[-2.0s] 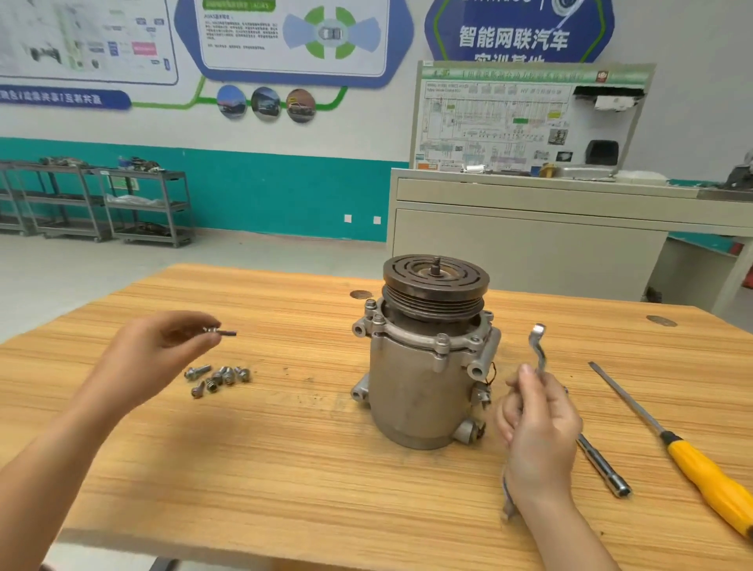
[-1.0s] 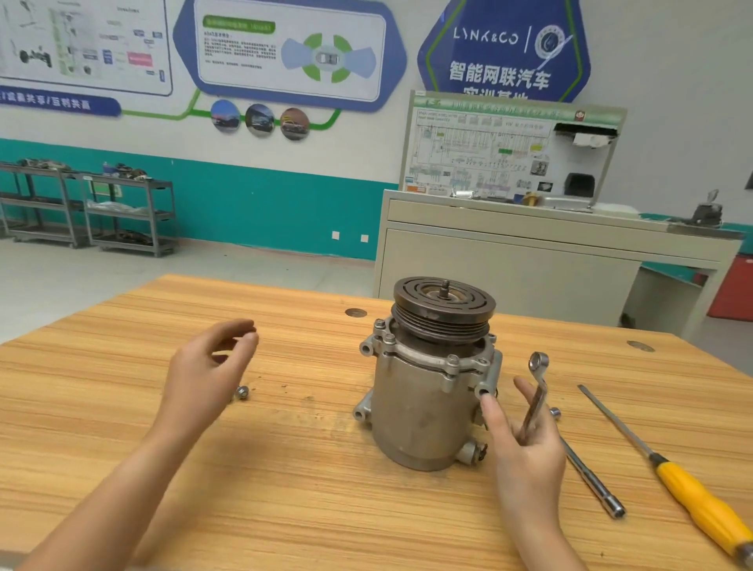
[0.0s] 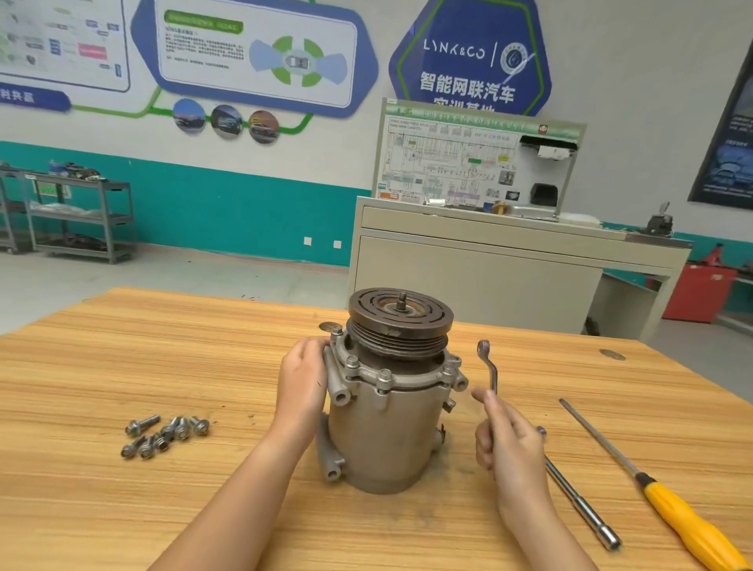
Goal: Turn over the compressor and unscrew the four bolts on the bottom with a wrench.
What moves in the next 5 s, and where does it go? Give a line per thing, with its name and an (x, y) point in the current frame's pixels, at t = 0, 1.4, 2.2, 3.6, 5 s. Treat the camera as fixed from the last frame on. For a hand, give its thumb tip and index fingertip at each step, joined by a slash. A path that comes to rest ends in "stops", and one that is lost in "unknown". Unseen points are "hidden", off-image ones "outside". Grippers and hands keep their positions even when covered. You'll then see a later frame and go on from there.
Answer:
offset ring wrench: (495, 414) (536, 360) (528, 333) (478, 326) (551, 365)
left hand: (315, 336)/(336, 338) (326, 360)/(316, 324) (363, 383)/(326, 326) (362, 384)/(313, 318) (392, 418)/(352, 332)
right hand: (479, 391)/(464, 393) (528, 351)/(467, 322) (507, 335)/(500, 330) (480, 331)/(467, 315) (549, 356)/(495, 329)

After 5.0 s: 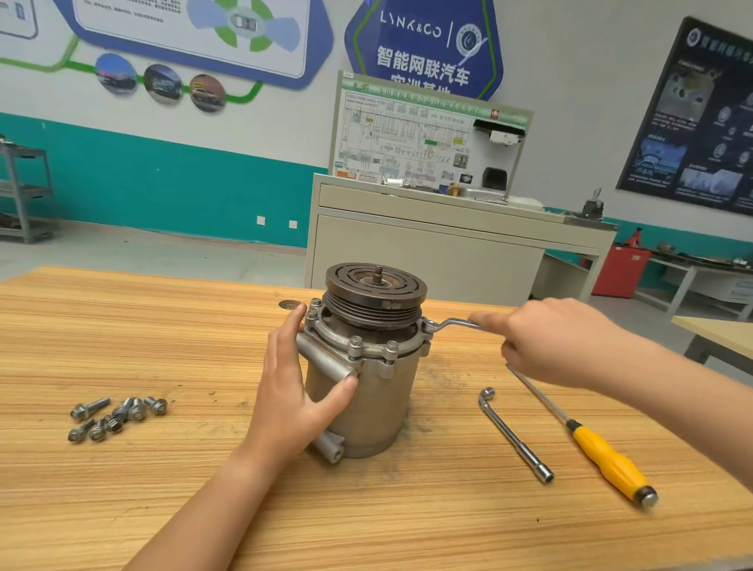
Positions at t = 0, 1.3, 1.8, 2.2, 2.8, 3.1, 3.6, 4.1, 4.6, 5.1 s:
offset ring wrench: (500, 328) (515, 378) (520, 349) (510, 332) (432, 301) (493, 316) (514, 349) (500, 314) (449, 290) (505, 340)
left hand: (357, 382)/(317, 302) (354, 381)/(308, 305) (353, 379)/(307, 307) (354, 379)/(307, 307) (353, 381)/(308, 308) (362, 380)/(308, 312) (357, 381)/(295, 311) (356, 395)/(335, 344) (359, 408)/(337, 353) (357, 407)/(337, 356)
right hand: (498, 320)/(452, 298) (501, 367)/(464, 350) (507, 340)/(470, 313) (493, 321)/(457, 296) (440, 295)/(417, 288) (477, 316)/(475, 308) (501, 343)/(465, 307) (506, 309)/(461, 294) (455, 289)/(444, 289) (484, 331)/(466, 314)

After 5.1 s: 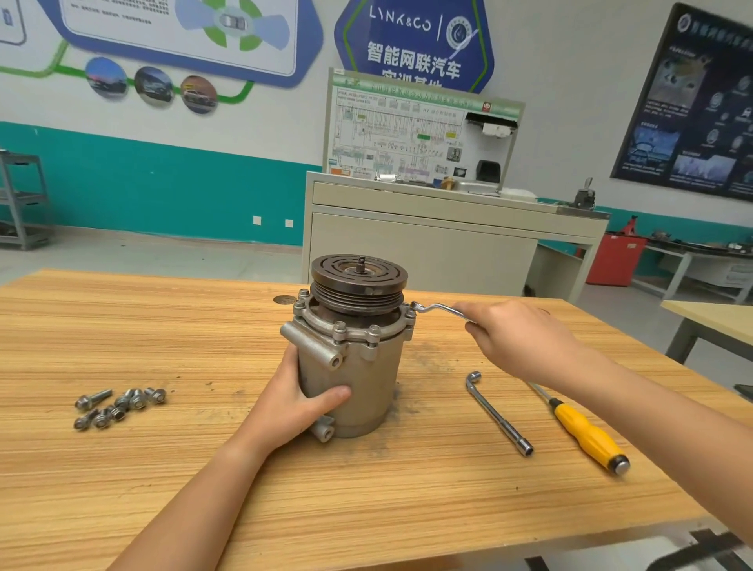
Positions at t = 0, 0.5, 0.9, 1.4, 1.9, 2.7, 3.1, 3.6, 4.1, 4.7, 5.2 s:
offset ring wrench: (484, 321) (488, 328) (449, 290) (472, 277) (495, 329) (482, 327) (481, 310) (453, 284) (472, 281) (488, 329) (484, 319)
right hand: (463, 314)/(447, 299) (467, 323)/(437, 284) (455, 291)/(433, 284) (459, 282)/(457, 257) (484, 323)/(439, 278) (458, 321)/(439, 319) (466, 304)/(435, 288) (458, 281)/(419, 271) (455, 285)/(448, 269) (469, 319)/(443, 286) (456, 309)/(430, 283)

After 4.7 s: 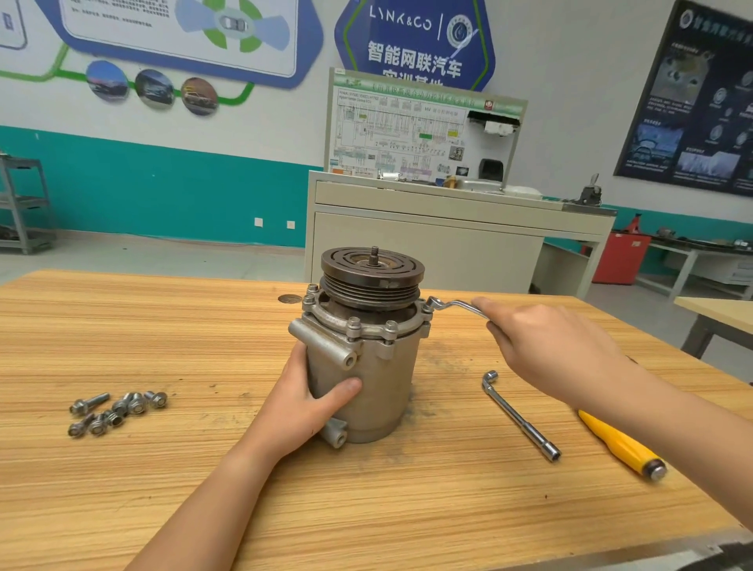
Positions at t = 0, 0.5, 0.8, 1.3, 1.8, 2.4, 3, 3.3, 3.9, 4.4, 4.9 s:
offset ring wrench: (512, 324) (508, 312) (488, 278) (481, 246) (522, 328) (519, 308) (431, 274) (502, 283) (514, 325) (470, 276) (488, 268)
right hand: (491, 313)/(462, 278) (478, 303)/(447, 275) (493, 278)/(456, 265) (466, 251)/(466, 212) (522, 317)/(460, 265) (497, 301)/(446, 263) (430, 272)/(421, 265) (486, 285)/(472, 270) (493, 320)/(460, 275) (478, 277)/(450, 270) (473, 263)/(471, 249)

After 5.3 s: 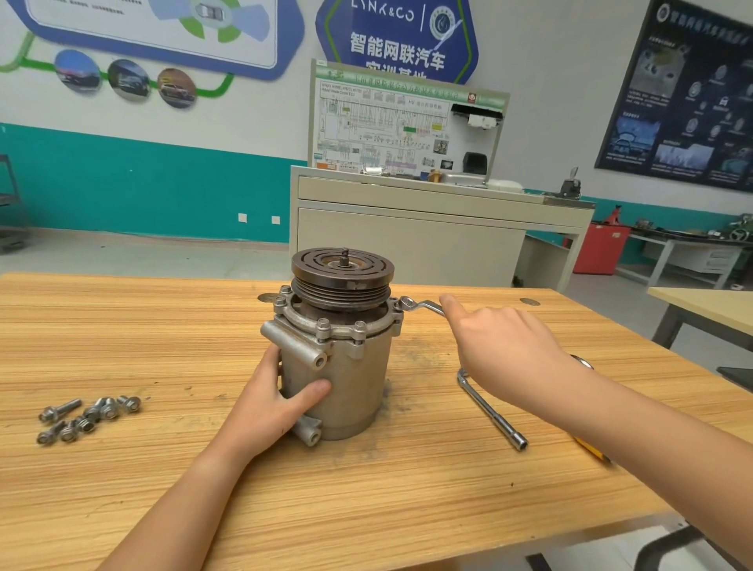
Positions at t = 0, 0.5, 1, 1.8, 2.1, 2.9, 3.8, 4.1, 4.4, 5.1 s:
offset ring wrench: (489, 331) (484, 297) (393, 275) (479, 328) (472, 317) (441, 278) (483, 327) (474, 324) (481, 308) (401, 282)
right hand: (475, 323)/(435, 272) (455, 293)/(441, 285) (398, 277)/(378, 263) (462, 319)/(420, 269) (453, 311)/(409, 279) (450, 280)/(431, 276) (473, 319)/(439, 289) (458, 325)/(436, 309) (467, 302)/(440, 291) (411, 279)/(392, 276)

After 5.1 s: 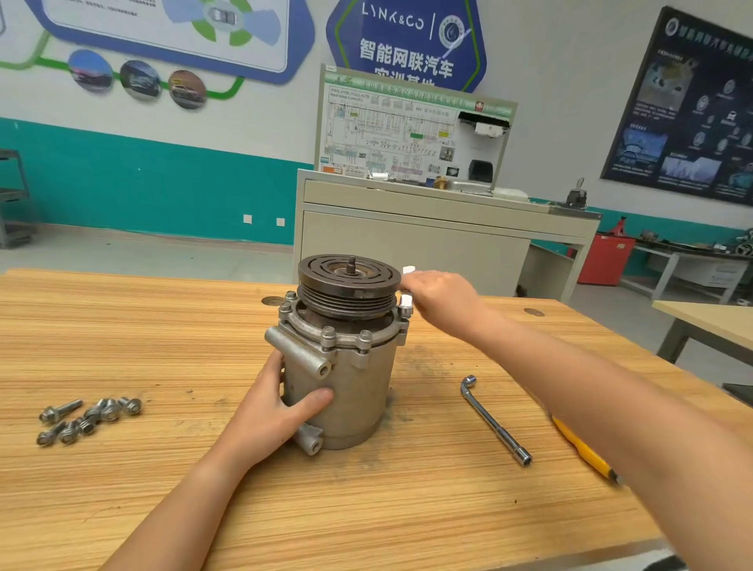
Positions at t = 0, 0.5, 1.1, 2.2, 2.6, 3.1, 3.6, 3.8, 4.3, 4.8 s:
offset ring wrench: (407, 291) (480, 315) (487, 332) (457, 279) (485, 331) (490, 327) (430, 286) (398, 285) (475, 334) (489, 329)
right hand: (417, 288)/(398, 285) (465, 310)/(452, 281) (462, 327)/(444, 312) (441, 274)/(437, 247) (472, 323)/(438, 286) (466, 317)/(427, 284) (447, 303)/(433, 297) (407, 295)/(385, 283) (471, 329)/(438, 283) (465, 316)/(427, 298)

